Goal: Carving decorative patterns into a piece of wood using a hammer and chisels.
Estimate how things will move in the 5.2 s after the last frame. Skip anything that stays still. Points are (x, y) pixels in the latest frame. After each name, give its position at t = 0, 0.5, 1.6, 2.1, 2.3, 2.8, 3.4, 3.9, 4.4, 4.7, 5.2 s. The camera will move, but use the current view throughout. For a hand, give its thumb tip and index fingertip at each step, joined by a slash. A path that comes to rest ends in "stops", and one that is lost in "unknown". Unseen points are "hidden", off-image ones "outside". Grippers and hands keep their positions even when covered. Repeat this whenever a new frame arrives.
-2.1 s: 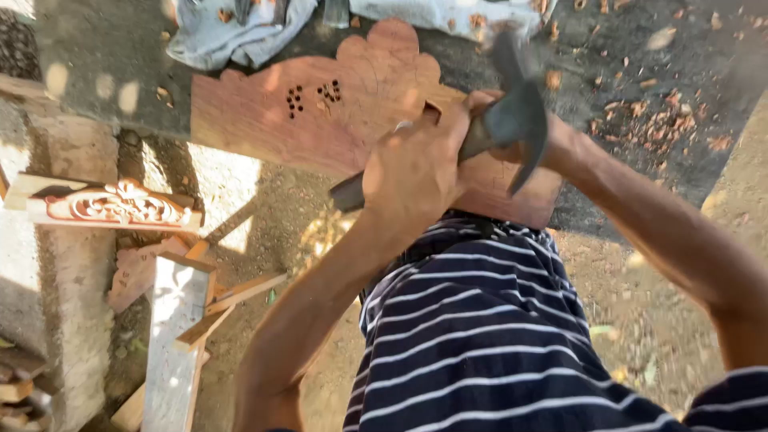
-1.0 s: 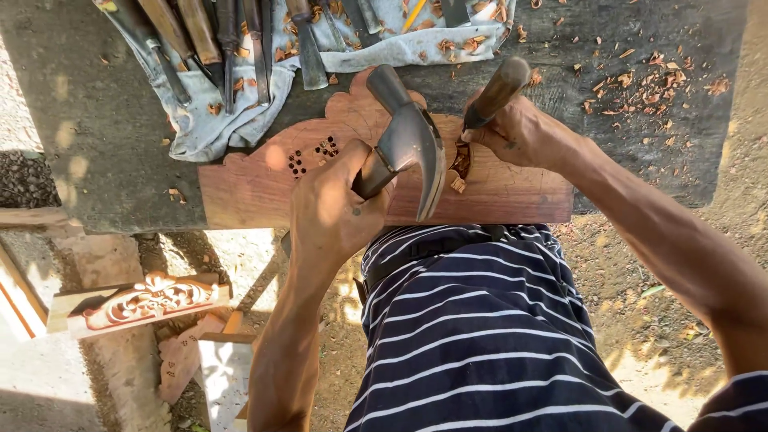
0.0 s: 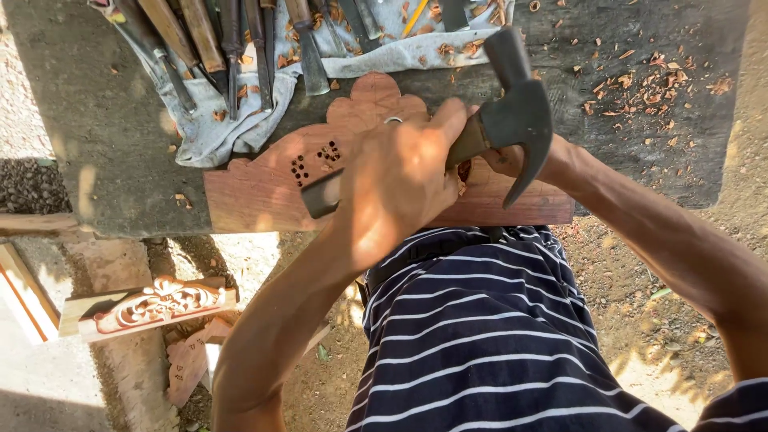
claw hammer: (474, 134) (473, 141) (364, 126) (373, 154) (373, 154) (373, 155) (374, 154) (362, 157) (361, 156) (374, 156) (406, 213)
chisel with dark wooden handle: hidden hidden (475, 137) (508, 214) (512, 137) (476, 99) (508, 211) (444, 232) (460, 165) (470, 155) (479, 147)
left hand: (446, 171)/(449, 120) (452, 169)/(449, 130) (373, 146)/(367, 140) (385, 164)/(362, 170) (387, 163)/(363, 173) (382, 163)/(364, 163) (389, 161)/(367, 171) (390, 175)/(374, 170) (393, 151)/(370, 163) (411, 167)/(384, 168) (406, 215)/(406, 200)
right hand: (479, 155)/(477, 146) (481, 158)/(475, 149) (436, 150)/(443, 135) (471, 217)/(486, 211) (483, 122)/(499, 150) (440, 67)/(459, 93) (473, 221)/(479, 164) (443, 258)/(414, 225) (452, 184)/(439, 186) (467, 171)/(449, 176) (486, 116)/(456, 156)

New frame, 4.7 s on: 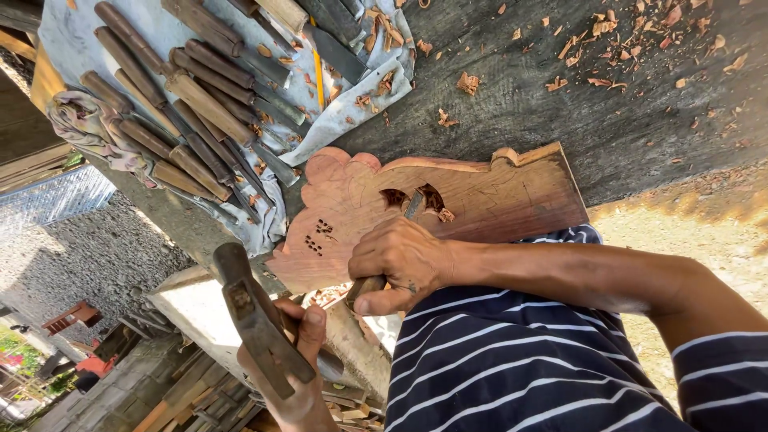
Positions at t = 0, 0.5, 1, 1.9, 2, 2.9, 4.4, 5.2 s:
claw hammer: (276, 330) (360, 311) (346, 299) (224, 375) (240, 402) (368, 290) (312, 389) (295, 417)
chisel with dark wooden handle: (386, 252) (387, 247) (384, 248) (393, 256) (397, 250) (442, 210) (426, 83) hidden
left hand: (320, 309)/(302, 315) (365, 307)/(353, 302) (359, 305)/(339, 295) (301, 335)/(288, 357) (318, 340)/(301, 356) (384, 298)/(369, 302) (320, 386)/(307, 406) (303, 411)/(281, 422)
right hand: (362, 307)/(373, 280) (370, 225)/(375, 256) (370, 224)/(371, 251) (367, 254)/(381, 270) (377, 240)/(380, 260) (492, 201)/(443, 177) (457, 155)/(455, 142) (474, 151)/(471, 144)

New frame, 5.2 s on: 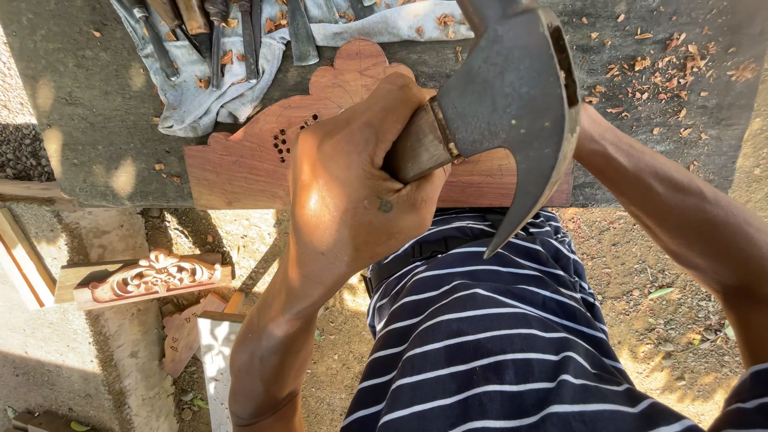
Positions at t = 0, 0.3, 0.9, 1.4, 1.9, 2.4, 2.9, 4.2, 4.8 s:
claw hammer: (454, 126) (467, 104) (470, 128) (482, 145) (487, 119) (507, 115) (460, 136) (369, 163) (404, 134)
chisel with dark wooden handle: hidden hidden (484, 94) (487, 113) hidden hidden hidden (532, 91) (498, 84)
left hand: (443, 140)/(431, 128) (438, 132)/(437, 94) (436, 159)/(444, 105) (445, 168)/(473, 92) (462, 155)/(474, 80) (467, 137)/(469, 87) (435, 165)/(442, 132) (379, 180)/(366, 188) (415, 155)/(396, 161)
right hand: (485, 129)/(486, 122) (481, 129)/(482, 125) (486, 153)/(474, 127) (483, 161)/(471, 118) (481, 145)/(467, 107) (484, 122)/(469, 115) (476, 140)/(453, 118) (491, 131)/(503, 104) (479, 115)/(469, 104)

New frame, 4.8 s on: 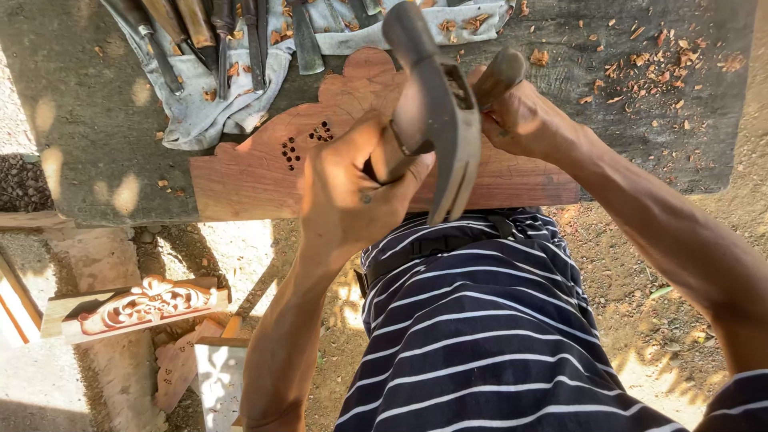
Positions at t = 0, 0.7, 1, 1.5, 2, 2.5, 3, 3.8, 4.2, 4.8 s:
claw hammer: (408, 134) (477, 131) (480, 107) (493, 108) (490, 113) (494, 110) (494, 109) (520, 120) (508, 115) (480, 149)
chisel with dark wooden handle: (492, 86) (494, 88) (499, 84) (507, 76) (504, 82) hidden hidden (511, 104) (510, 95) (486, 136)
left hand: (419, 154)/(401, 161) (445, 156)/(452, 118) (454, 138)/(446, 106) (468, 137)/(484, 70) (455, 135)/(473, 77) (459, 138)/(471, 85) (429, 110)/(468, 65) (469, 143)/(480, 92) (468, 137)/(489, 74) (441, 134)/(459, 113)
right hand: (475, 118)/(465, 107) (479, 129)/(470, 104) (481, 122)/(474, 110) (493, 119)/(491, 114) (487, 127)/(490, 123) (488, 141)/(488, 125) (490, 196)/(474, 119) (486, 156)/(476, 119) (481, 140)/(474, 125) (488, 151)/(477, 123)

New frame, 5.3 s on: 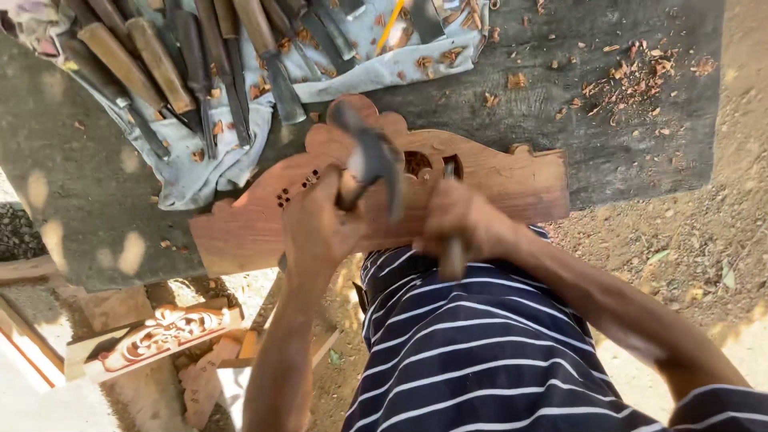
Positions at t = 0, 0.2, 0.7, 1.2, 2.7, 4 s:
claw hammer: (358, 178) (339, 195) (335, 200) (325, 132) (400, 207) (439, 178)
chisel with dark wooden handle: (452, 230) (505, 184) (405, 222) (471, 173) (487, 184) (498, 197)
left hand: (356, 202)/(350, 185) (349, 207)/(334, 215) (341, 213)/(320, 204) (359, 154)/(339, 151) (414, 222)/(402, 202) (447, 194)/(443, 174)
right hand: (442, 217)/(434, 224) (463, 193)/(466, 201) (390, 255)/(370, 207) (462, 204)/(450, 179) (483, 205)/(470, 190) (510, 187)/(478, 197)

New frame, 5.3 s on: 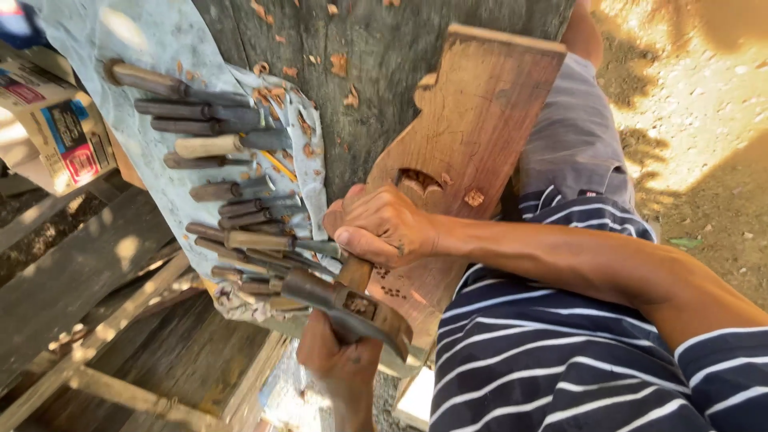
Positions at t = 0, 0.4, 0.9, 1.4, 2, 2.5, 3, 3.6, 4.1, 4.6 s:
claw hammer: (350, 314) (323, 389) (333, 394) (345, 359) (327, 357) (366, 315) (413, 297) (414, 296) (406, 298) (395, 364)
chisel with dark wooden handle: (366, 244) (376, 253) (371, 259) (369, 263) (365, 266) (389, 131) (482, 245) (488, 239) (376, 191) (364, 172)
left hand: (359, 313)/(345, 319) (340, 320)/(346, 352) (349, 326)/(354, 356) (353, 323)/(350, 339) (358, 337)/(329, 331) (380, 317)/(363, 308) (424, 301)/(410, 309) (424, 300)/(411, 308) (418, 299)/(409, 309) (413, 364)/(401, 365)
right hand: (340, 238)/(371, 245) (347, 268)/(382, 265) (347, 252)/(381, 253) (348, 250)/(383, 252) (347, 244)/(373, 256) (391, 65)/(377, 135) (465, 280)/(433, 205) (480, 263)/(441, 209) (393, 223)/(365, 211) (394, 213)/(396, 199)

